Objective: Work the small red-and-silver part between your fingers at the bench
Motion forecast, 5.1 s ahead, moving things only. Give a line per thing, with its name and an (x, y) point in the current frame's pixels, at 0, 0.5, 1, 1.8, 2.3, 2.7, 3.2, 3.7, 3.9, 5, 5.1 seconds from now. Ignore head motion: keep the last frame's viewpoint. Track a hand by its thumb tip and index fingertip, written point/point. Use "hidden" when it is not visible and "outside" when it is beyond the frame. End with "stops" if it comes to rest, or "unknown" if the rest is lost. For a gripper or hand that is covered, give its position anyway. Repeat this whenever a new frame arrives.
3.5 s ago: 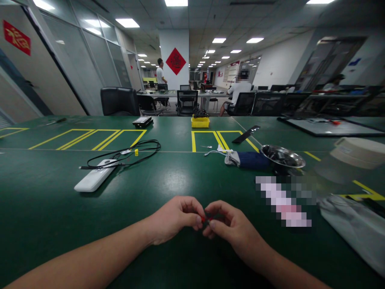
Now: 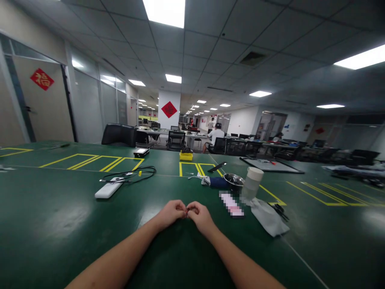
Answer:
small red-and-silver part: (186, 212) (186, 220) (186, 230) (186, 228) stops
left hand: (185, 217)/(186, 214) (182, 233)/(185, 228) (183, 234)/(187, 228) (186, 235)/(186, 228) (184, 234)/(186, 228) (184, 232)/(186, 227) (185, 233)/(185, 227) (187, 232)/(184, 226) (187, 232)/(184, 226) (187, 230)/(185, 229) (187, 230)/(185, 230)
right hand: (189, 214)/(187, 211) (192, 223)/(191, 218) (190, 231)/(190, 224) (187, 233)/(186, 227) (186, 233)/(185, 225) (189, 230)/(189, 224) (188, 231)/(188, 224) (188, 232)/(188, 224) (188, 232)/(188, 225) (188, 229)/(184, 221) (188, 229)/(184, 222)

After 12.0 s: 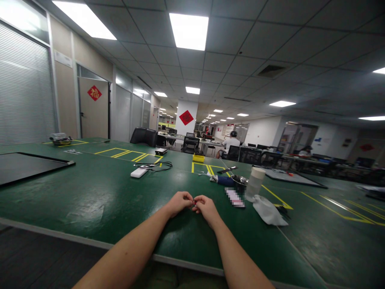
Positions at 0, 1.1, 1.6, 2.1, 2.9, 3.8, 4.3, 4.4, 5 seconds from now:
left hand: (192, 204)/(193, 203) (191, 204)/(194, 203) (191, 204)/(194, 202) (192, 203)/(194, 203) (192, 203)/(194, 203) (192, 204)/(194, 203) (193, 195)/(194, 202) (192, 192)/(194, 201) (193, 203)/(194, 202)
right hand: (197, 204)/(194, 201) (196, 202)/(194, 200) (196, 204)/(193, 201) (196, 204)/(194, 200) (197, 204)/(193, 201) (195, 204)/(194, 201) (199, 193)/(195, 199) (201, 192)/(195, 199) (195, 203)/(193, 200)

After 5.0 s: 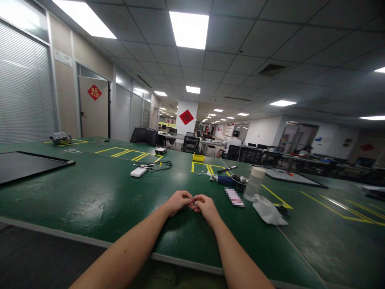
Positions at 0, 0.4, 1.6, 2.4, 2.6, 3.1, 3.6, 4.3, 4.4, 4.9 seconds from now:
left hand: (193, 202)/(194, 202) (192, 203)/(194, 202) (193, 203)/(194, 200) (193, 199)/(194, 203) (193, 201)/(195, 203) (194, 200)/(193, 201) (188, 187)/(193, 199) (194, 198)/(194, 201) (193, 202)/(193, 201) (193, 202)/(192, 199)
right hand: (195, 202)/(193, 199) (194, 202)/(193, 200) (195, 201)/(193, 201) (198, 194)/(195, 199) (200, 192)/(195, 198) (198, 193)/(195, 199) (206, 190)/(196, 199) (196, 196)/(195, 201) (194, 201)/(194, 200) (194, 204)/(195, 197)

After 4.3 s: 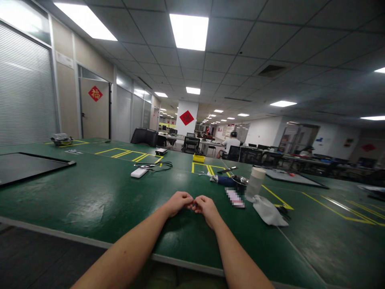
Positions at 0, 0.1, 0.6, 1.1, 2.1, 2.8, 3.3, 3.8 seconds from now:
right hand: (196, 197)/(195, 202) (194, 201)/(194, 201) (194, 204)/(196, 198) (194, 204)/(194, 199) (195, 204)/(195, 201) (193, 207)/(193, 203) stops

